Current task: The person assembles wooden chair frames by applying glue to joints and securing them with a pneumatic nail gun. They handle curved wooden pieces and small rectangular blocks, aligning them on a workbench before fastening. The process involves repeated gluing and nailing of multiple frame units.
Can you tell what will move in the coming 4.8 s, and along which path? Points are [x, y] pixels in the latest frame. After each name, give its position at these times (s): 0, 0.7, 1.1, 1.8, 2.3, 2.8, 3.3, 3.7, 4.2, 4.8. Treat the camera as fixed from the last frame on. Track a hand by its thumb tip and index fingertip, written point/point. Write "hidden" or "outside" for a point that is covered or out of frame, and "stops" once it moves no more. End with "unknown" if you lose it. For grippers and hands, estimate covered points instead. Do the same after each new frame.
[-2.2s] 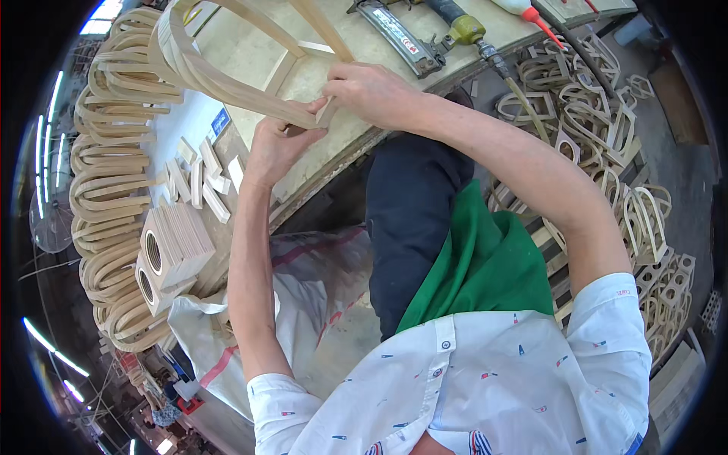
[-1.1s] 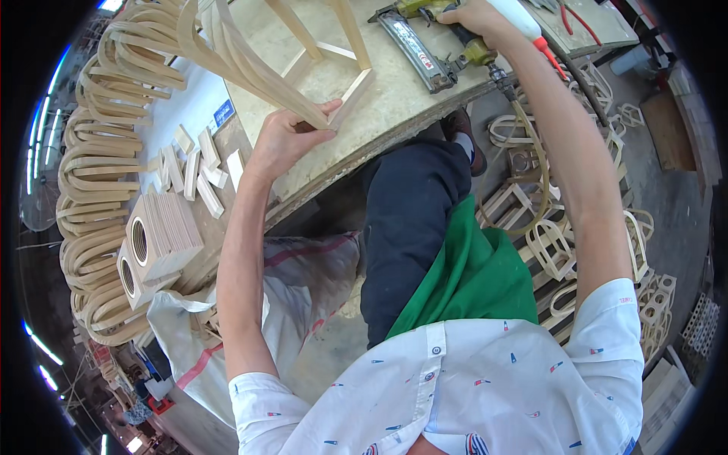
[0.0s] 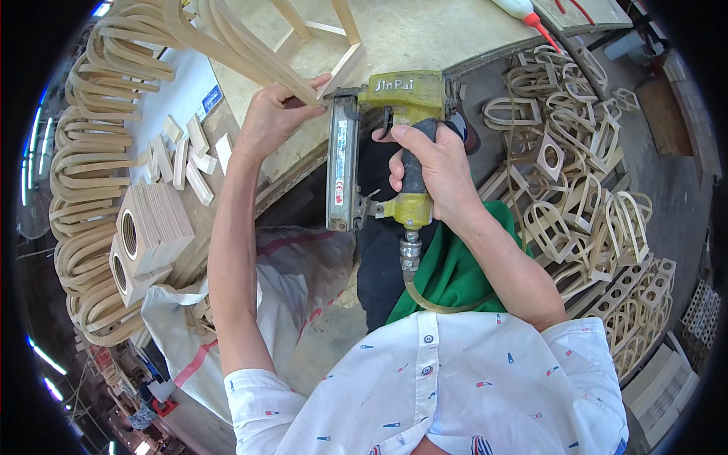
arched wooden frame: [264, 40] [264, 40] [264, 41] [259, 19] [253, 32] [253, 29] [275, 26] [275, 22] [274, 27] [270, 30]
green pneumatic nail gun: [416, 89] [394, 139] [391, 138] [414, 128] [432, 85] [427, 81] [472, 28] [428, 84] [424, 86] [422, 88]
left hand: [319, 109]/[317, 99] [320, 110]/[320, 97] [320, 110]/[323, 93] [295, 99]/[300, 71] [339, 69]/[345, 41] [340, 66]/[348, 40] [351, 63]/[358, 37] stops

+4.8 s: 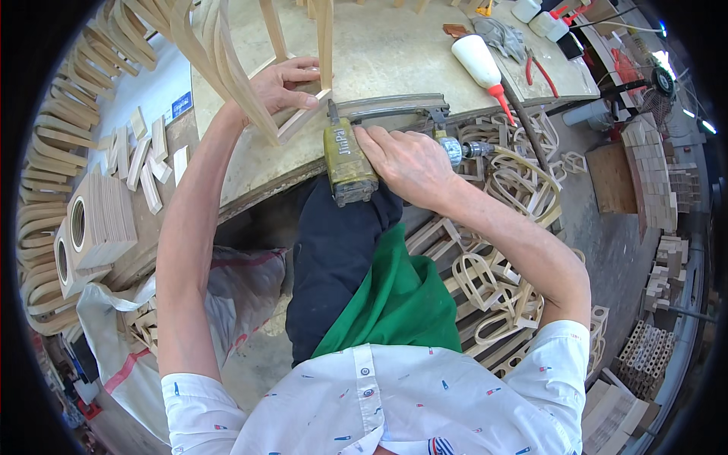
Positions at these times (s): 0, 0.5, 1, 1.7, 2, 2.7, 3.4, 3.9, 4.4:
green pneumatic nail gun: [375, 143] [381, 139] [423, 61] [413, 66] stops
small wooden slat: [304, 115] [305, 115] [309, 112] [312, 110] [304, 93] [289, 86] [308, 71] stops
small wooden slat: [181, 165] [181, 165] [181, 165] [181, 165] [180, 156] [249, 221] [301, 126] [293, 125] [288, 129]
left hand: [315, 103]/[326, 77] [316, 103]/[328, 76] [236, 116]/[237, 104] [237, 125]/[227, 122] [211, 169]/[196, 162] [252, 205]/[245, 197] [271, 145]/[272, 126] [274, 147]/[274, 130] [279, 152]/[278, 127]
right hand: [383, 160]/[365, 127] [382, 150]/[373, 124] [433, 40]/[433, 52] [319, 130]/[329, 98] [318, 115]/[325, 99] [273, 206]/[255, 191] [315, 124]/[312, 114] [313, 120]/[308, 116] [302, 126]/[300, 118]

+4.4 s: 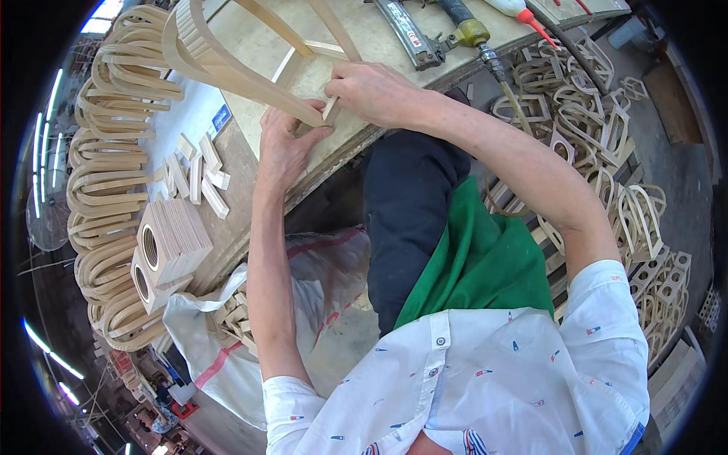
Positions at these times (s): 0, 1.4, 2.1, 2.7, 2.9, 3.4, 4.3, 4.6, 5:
green pneumatic nail gun: [432, 20] [432, 20] [439, 24] [395, 154] stops
small wooden slat: [330, 108] [333, 105] [345, 88] stops
right hand: [343, 101]/[337, 94] [340, 96]/[330, 84] [439, 11]/[441, 19] [402, 148]/[394, 144] stops

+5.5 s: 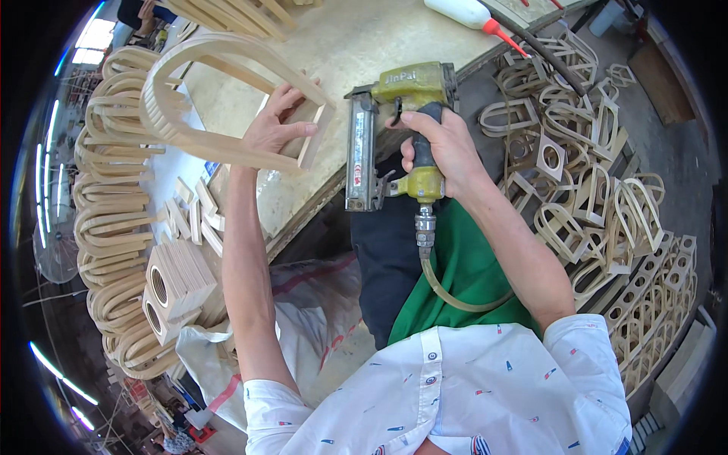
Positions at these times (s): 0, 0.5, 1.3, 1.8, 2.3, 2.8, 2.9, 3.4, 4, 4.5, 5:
arched wooden frame: [227, 100] [230, 102] [232, 102] [231, 102] [241, 95] [253, 96] [250, 95] [246, 98] stops
green pneumatic nail gun: [404, 125] [394, 126] [397, 127] [393, 130] [450, 90] [402, 108] [397, 113] [400, 117] [400, 129] stops
right hand: [407, 110]/[395, 116] [395, 114]/[386, 115] [398, 115]/[388, 118] [397, 117]/[388, 118] [442, 78]/[426, 83] [416, 132]/[382, 94] [408, 129]/[372, 99] [411, 125]/[378, 105] [415, 140]/[377, 121] [406, 140]/[377, 121] [407, 141]/[379, 123]

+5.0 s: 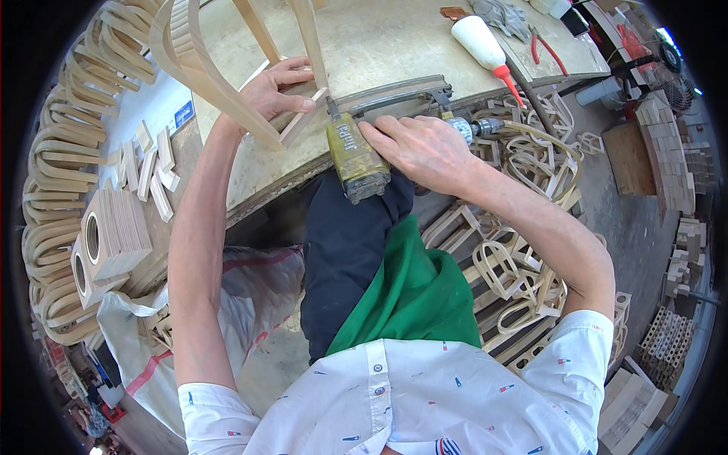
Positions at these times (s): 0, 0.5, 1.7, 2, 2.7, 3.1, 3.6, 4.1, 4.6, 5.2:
arched wooden frame: [241, 55] [241, 60] [303, 42] [257, 34] [250, 63] [272, 63] [305, 63] [323, 92] [339, 98] [339, 100]
green pneumatic nail gun: [384, 134] [422, 44] [397, 48] stops
left hand: [313, 107]/[317, 75] [291, 88]/[293, 64] [239, 98]/[251, 74] [176, 123]/[163, 97] [193, 139]/[191, 110] [211, 149]/[212, 114] [218, 122]/[218, 98] [223, 108]/[221, 83] [239, 95]/[235, 65] [241, 96]/[238, 65]
right hand: [391, 149]/[372, 124] [417, 33]/[428, 30] outside/[367, 3] [323, 52]/[308, 26] [485, 38]/[496, 26] [471, 46]/[471, 40] unknown

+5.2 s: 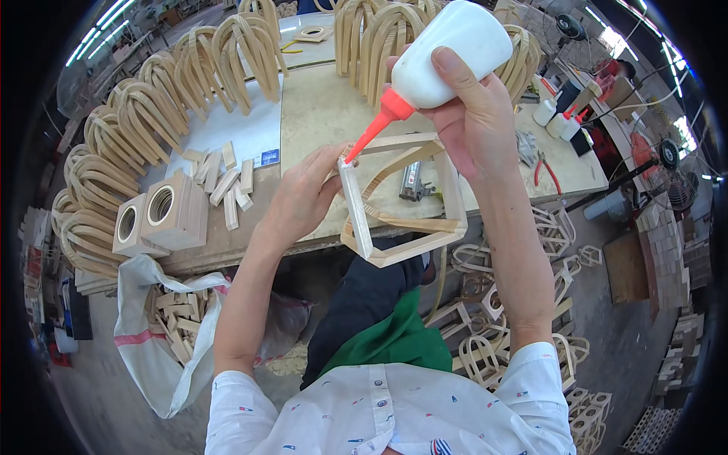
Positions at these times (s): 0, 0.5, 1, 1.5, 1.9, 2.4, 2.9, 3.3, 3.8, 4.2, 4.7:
arched wooden frame: [398, 199] [398, 199] [393, 195] [386, 192] [386, 192] [378, 180] [372, 176] [372, 173] [366, 167] stops
white glue bottle with red nozzle: [447, 60] [492, 63] [534, 87] [555, 105] [548, 108] [564, 123] [574, 153] [577, 162] [581, 173] stops
left hand: [346, 175]/[350, 157] [343, 176]/[347, 161] [339, 176]/[344, 160] [339, 175]/[341, 161] [337, 176]/[340, 159] [330, 172]/[334, 158] [327, 168]/[329, 154] [325, 167]/[329, 154] stops
right hand: [447, 48]/[426, 39] [490, 52]/[475, 40] [527, 77]/[518, 62] [538, 95]/[533, 79] [527, 95]/[521, 84] [550, 111]/[539, 96] [556, 136]/[544, 120] [560, 148]/[548, 130] [564, 158]/[546, 132] [564, 156]/[548, 128] [566, 159]/[552, 134]

